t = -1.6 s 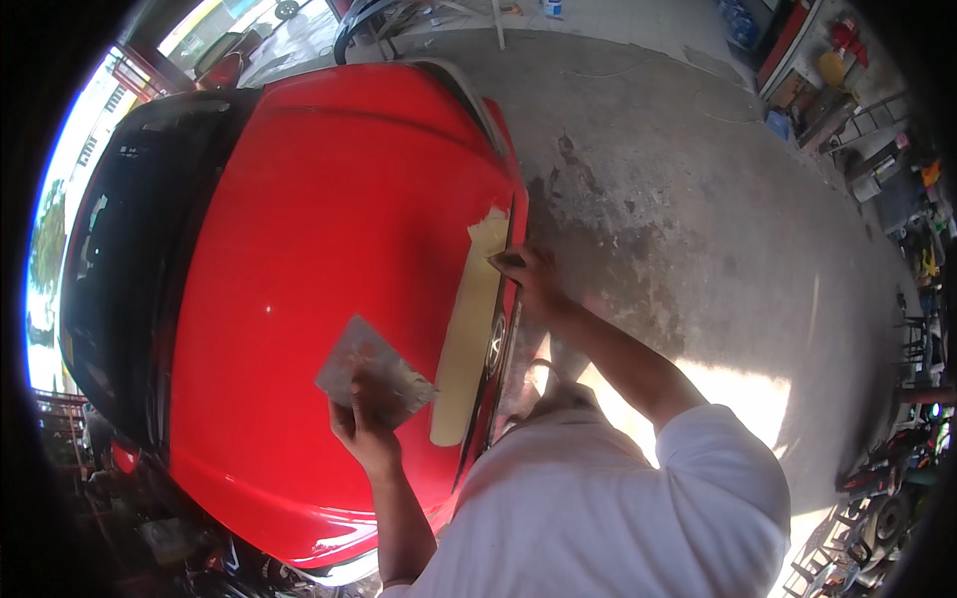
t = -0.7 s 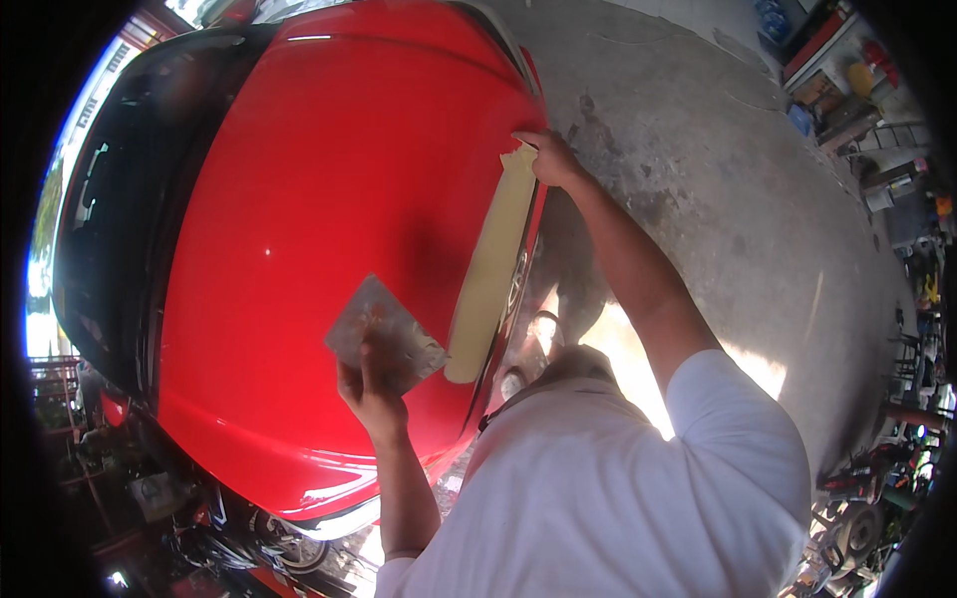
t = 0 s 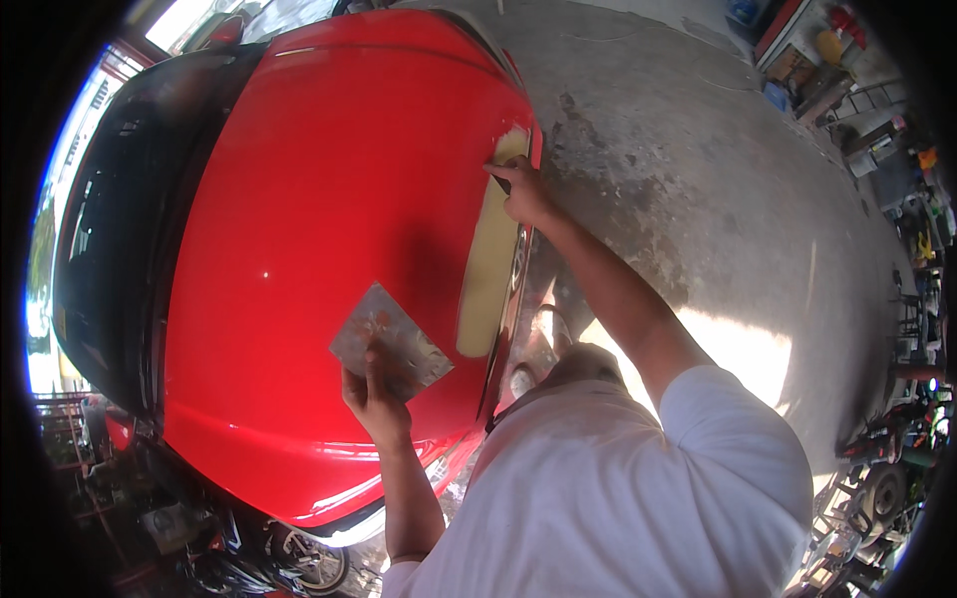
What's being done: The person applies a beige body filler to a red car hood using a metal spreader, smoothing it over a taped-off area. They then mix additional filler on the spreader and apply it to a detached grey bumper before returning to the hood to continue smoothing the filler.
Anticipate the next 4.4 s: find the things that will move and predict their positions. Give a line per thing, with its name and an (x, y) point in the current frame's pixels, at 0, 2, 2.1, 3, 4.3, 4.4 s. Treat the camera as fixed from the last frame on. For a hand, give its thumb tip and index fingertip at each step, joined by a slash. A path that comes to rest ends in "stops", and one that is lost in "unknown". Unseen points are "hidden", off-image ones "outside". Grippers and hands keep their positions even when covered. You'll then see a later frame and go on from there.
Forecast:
orange-stained metal mixing plate: (389, 342) (397, 335) (399, 332) (410, 296) (400, 334) (399, 333)
dark metal filler spreader: (501, 179) (515, 160) (517, 168) (537, 152) (511, 135) (510, 133)
left hand: (369, 353)/(367, 335) (374, 342)/(369, 323) (376, 341)/(371, 322) (385, 306)/(382, 289) (379, 343)/(376, 325) (378, 342)/(375, 324)
right hand: (515, 198)/(484, 168) (524, 167)/(509, 141) (524, 180)/(508, 157) (551, 181)/(541, 150) (528, 151)/(496, 126) (528, 151)/(496, 125)

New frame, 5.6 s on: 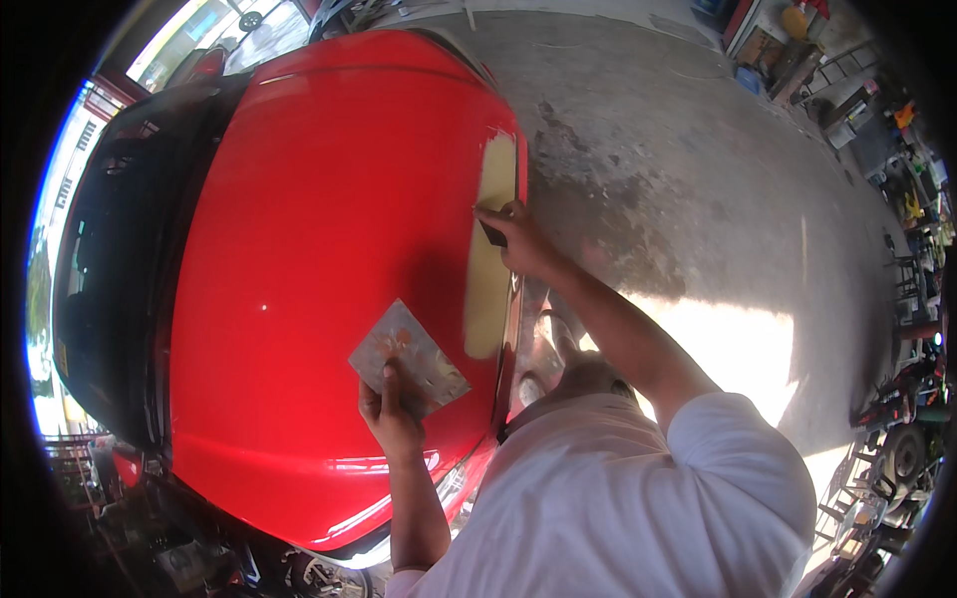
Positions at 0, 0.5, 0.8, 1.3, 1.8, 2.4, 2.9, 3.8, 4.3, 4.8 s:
orange-stained metal mixing plate: (407, 360) (407, 376) (399, 378) (443, 344) (496, 265) (413, 247) (399, 270) (391, 312) (389, 335) (389, 361)
dark metal filler spreader: (492, 230) (484, 289) (479, 342) (516, 360) (561, 258) (490, 161) (495, 140) (491, 172) (488, 207) (484, 252)
left hand: (385, 370)/(383, 352) (384, 384)/(383, 365) (376, 388)/(378, 370) (424, 357)/(423, 340) (485, 275)/(480, 261) (390, 250)/(382, 243) (376, 277)/(370, 268) (368, 318)/(369, 307) (365, 341)/(364, 327) (365, 368)/(366, 351)
right hand: (506, 247)/(476, 212) (501, 306)/(469, 273) (493, 359)/(463, 329) (527, 395)/(505, 387) (565, 284)/(542, 267) (509, 180)/(488, 152) (504, 155)/(483, 133) (508, 187)/(479, 157) (504, 222)/(473, 189) (498, 269)/(470, 233)

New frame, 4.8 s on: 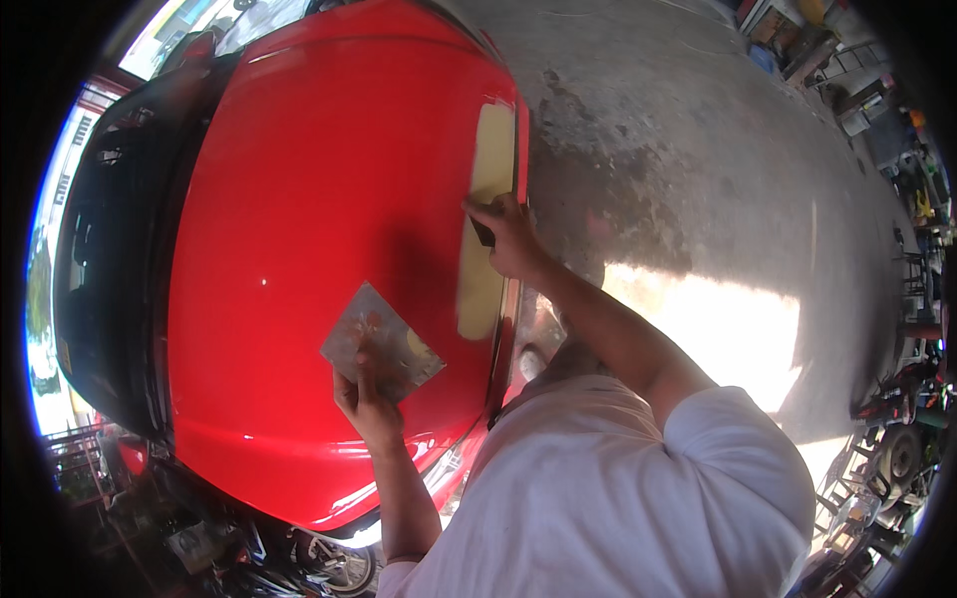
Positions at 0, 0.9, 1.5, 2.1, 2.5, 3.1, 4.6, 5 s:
orange-stained metal mixing plate: (380, 345) (390, 373) (435, 379) (486, 300) (447, 390) (452, 427) (486, 397) (526, 273)
dark metal filler spreader: (481, 227) (469, 324) (506, 419) (606, 209) (537, 110) (524, 145) (580, 400) (682, 286)
left hand: (355, 354)/(356, 335) (366, 384)/(367, 364) (414, 388)/(412, 367) (465, 320)/(445, 292) (455, 405)/(430, 400) (449, 450)/(433, 438) (468, 413)/(459, 389) (501, 290)/(490, 257)
right hand: (497, 244)/(466, 207) (482, 340)/(457, 305) (522, 440)/(505, 447) (606, 199)/(600, 191) (544, 97)/(541, 94) (536, 130)/(532, 126) (596, 424)/(592, 405) (690, 322)/(681, 275)

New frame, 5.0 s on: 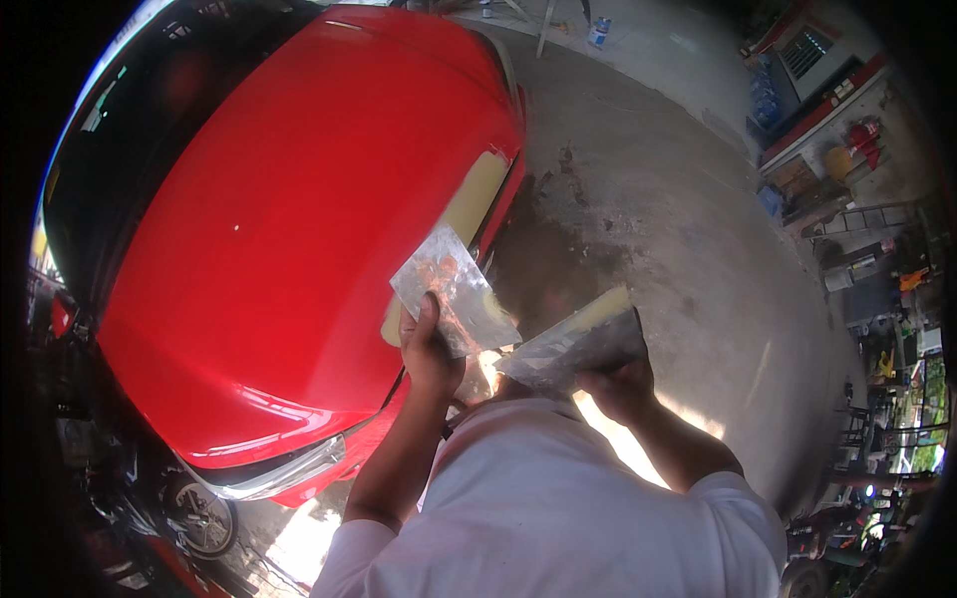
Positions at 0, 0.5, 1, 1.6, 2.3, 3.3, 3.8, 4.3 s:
orange-stained metal mixing plate: (452, 293) (614, 281) (700, 315) (700, 300) (476, 360) (381, 353) (372, 373) (369, 393)
dark metal filler spreader: (580, 344) (664, 340) (716, 331) (724, 332) (568, 239) (487, 175) (458, 224) (420, 286)
left hand: (425, 298)/(429, 270) (587, 283)/(588, 254) (704, 319)/(697, 314) (695, 305)/(688, 290) (451, 363)/(446, 342) (356, 352)/(365, 338) (348, 371)/(357, 355) (347, 390)/(358, 375)
right hand: (579, 379)/(581, 333) (679, 356)/(661, 333) (710, 350)/(709, 330) (706, 359)/(731, 339) (575, 252)/(564, 226) (495, 186)/(478, 160) (468, 237)/(448, 207) (433, 297)/(411, 261)

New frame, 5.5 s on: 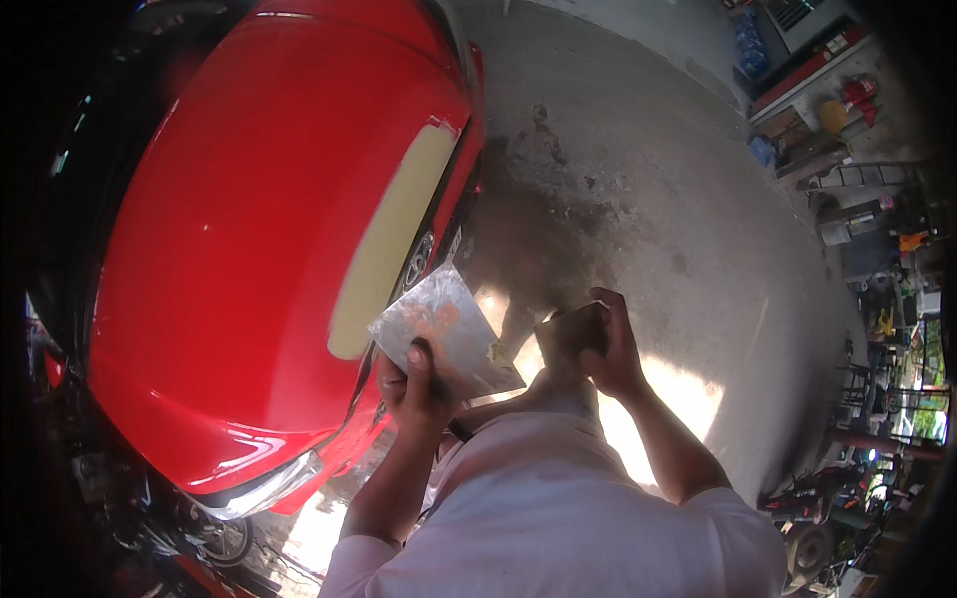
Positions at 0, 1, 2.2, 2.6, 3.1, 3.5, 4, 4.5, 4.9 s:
orange-stained metal mixing plate: (444, 336) (663, 154) outside outside outside outside outside outside outside
dark metal filler spreader: (571, 339) (689, 189) (679, 33) (689, 12) outside outside outside outside outside
left hand: (416, 348)/(418, 316) (653, 147)/(646, 150) outside (663, 1)/outside outside outside outside outside outside
right hand: (578, 358)/(568, 307) (687, 180)/(677, 181) (682, 30)/(678, 32) (691, 8)/(692, 15) outside outside outside outside outside

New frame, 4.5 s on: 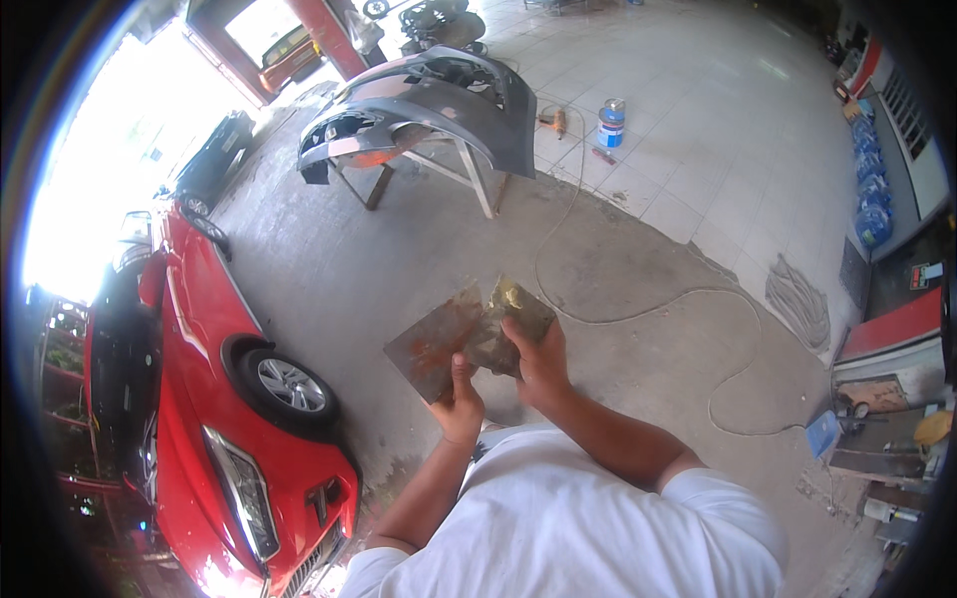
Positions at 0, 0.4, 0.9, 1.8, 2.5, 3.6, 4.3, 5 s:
orange-stained metal mixing plate: (438, 342) (426, 345) (379, 288) (364, 187) (344, 178) (348, 184) (365, 182) (372, 196)
dark metal filler spreader: (510, 326) (477, 317) (415, 262) (393, 169) (377, 166) (357, 159) (365, 163) (376, 175)
small lump of beige filler: hidden hidden hidden hidden (364, 157) (345, 160) (356, 152) (388, 131)
left hand: (453, 354)/(433, 338) (439, 354)/(434, 344) (392, 297)/(390, 286) (370, 188)/(369, 187) (359, 178)/(358, 181) (355, 179)/(354, 178) (363, 168)/(364, 163) (370, 184)/(371, 181)
right hand: (503, 321)/(513, 306) (466, 312)/(477, 291) (405, 261)/(416, 249) (385, 167)/(392, 159) (369, 164)/(373, 160) (350, 163)/(358, 156) (364, 152)/(362, 145) (393, 128)/(389, 129)

